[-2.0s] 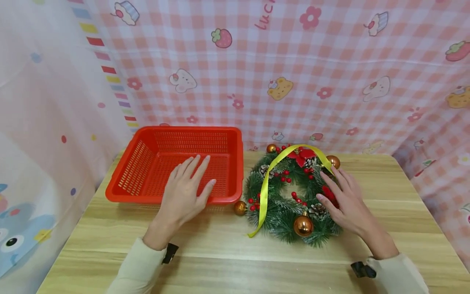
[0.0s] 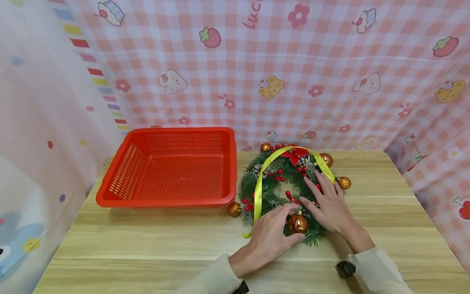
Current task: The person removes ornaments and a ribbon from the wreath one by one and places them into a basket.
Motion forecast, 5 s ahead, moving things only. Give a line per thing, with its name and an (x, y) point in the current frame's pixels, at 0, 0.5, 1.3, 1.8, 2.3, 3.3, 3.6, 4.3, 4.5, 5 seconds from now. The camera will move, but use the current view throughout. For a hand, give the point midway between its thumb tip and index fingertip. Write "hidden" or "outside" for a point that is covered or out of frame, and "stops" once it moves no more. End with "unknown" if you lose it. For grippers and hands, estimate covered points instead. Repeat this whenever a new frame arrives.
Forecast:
large shiny copper ball ornament: (298, 224) (295, 209) (291, 192) (283, 192) (277, 190) (270, 183) (250, 176) (202, 171) (196, 171) (194, 171)
left hand: (298, 217) (292, 200) (285, 183) (278, 180) (274, 178) (267, 172) (247, 167) (200, 162) (193, 163) (192, 163)

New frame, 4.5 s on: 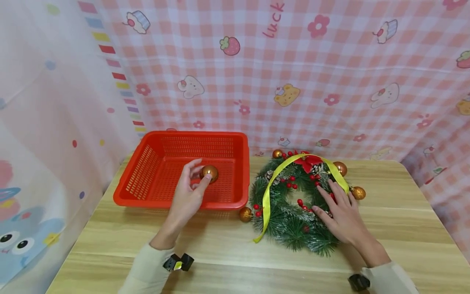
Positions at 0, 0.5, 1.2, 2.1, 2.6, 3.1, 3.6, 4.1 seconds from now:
large shiny copper ball ornament: (209, 174) (208, 174) hidden hidden hidden hidden hidden (221, 198)
glittery gold ball ornament: (246, 215) (246, 215) (246, 215) (246, 215) (246, 215) (246, 215) (246, 215) (261, 241)
left hand: (208, 167) (206, 166) (246, 181) (248, 183) (248, 183) (248, 183) (248, 186) (272, 231)

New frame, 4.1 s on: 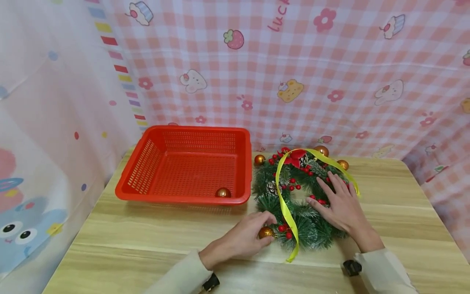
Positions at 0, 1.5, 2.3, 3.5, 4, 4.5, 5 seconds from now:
glittery gold ball ornament: (266, 234) (275, 238) (278, 229) (224, 180) (209, 171) (206, 170) (213, 166)
left hand: (273, 227) (278, 229) (279, 221) (226, 173) (213, 165) (210, 163) (232, 168)

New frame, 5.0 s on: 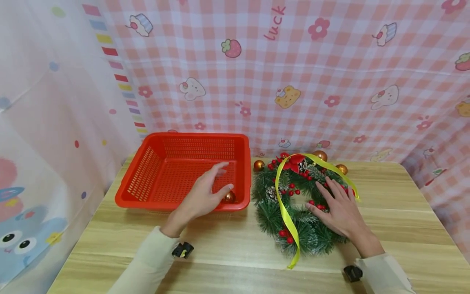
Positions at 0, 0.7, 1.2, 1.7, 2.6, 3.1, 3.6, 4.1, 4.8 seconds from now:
left hand: (231, 173) (250, 183) (251, 183) (251, 183) (251, 183) (250, 183) (251, 183) (250, 183) (275, 210)
right hand: (308, 192) (311, 193) (311, 196) (307, 198) (324, 187) (323, 187) (321, 183) stops

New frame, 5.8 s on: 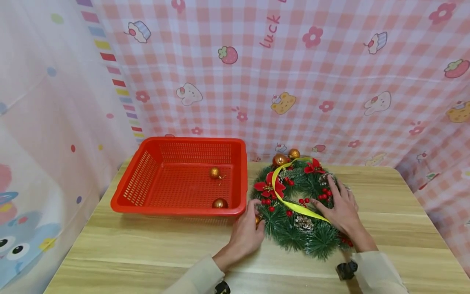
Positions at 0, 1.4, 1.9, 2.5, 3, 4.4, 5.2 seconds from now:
small smooth gold ball ornament: (257, 220) (259, 217) (261, 217) (262, 216) (269, 216) (226, 185) (204, 181)
left hand: (261, 208) (266, 204) (268, 205) (268, 203) (275, 202) (235, 170) (213, 167)

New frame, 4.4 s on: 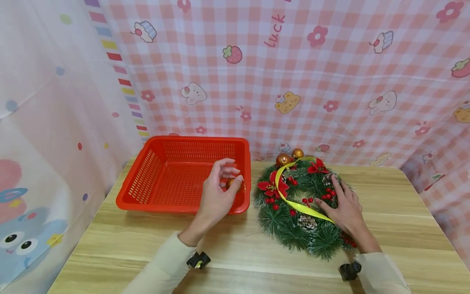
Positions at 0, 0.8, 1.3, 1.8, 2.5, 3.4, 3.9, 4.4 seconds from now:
small smooth gold ball ornament: (231, 184) (209, 179) (207, 181) (208, 178) (209, 174) stops
left hand: (238, 169) (216, 166) (212, 167) (224, 172) (248, 184) stops

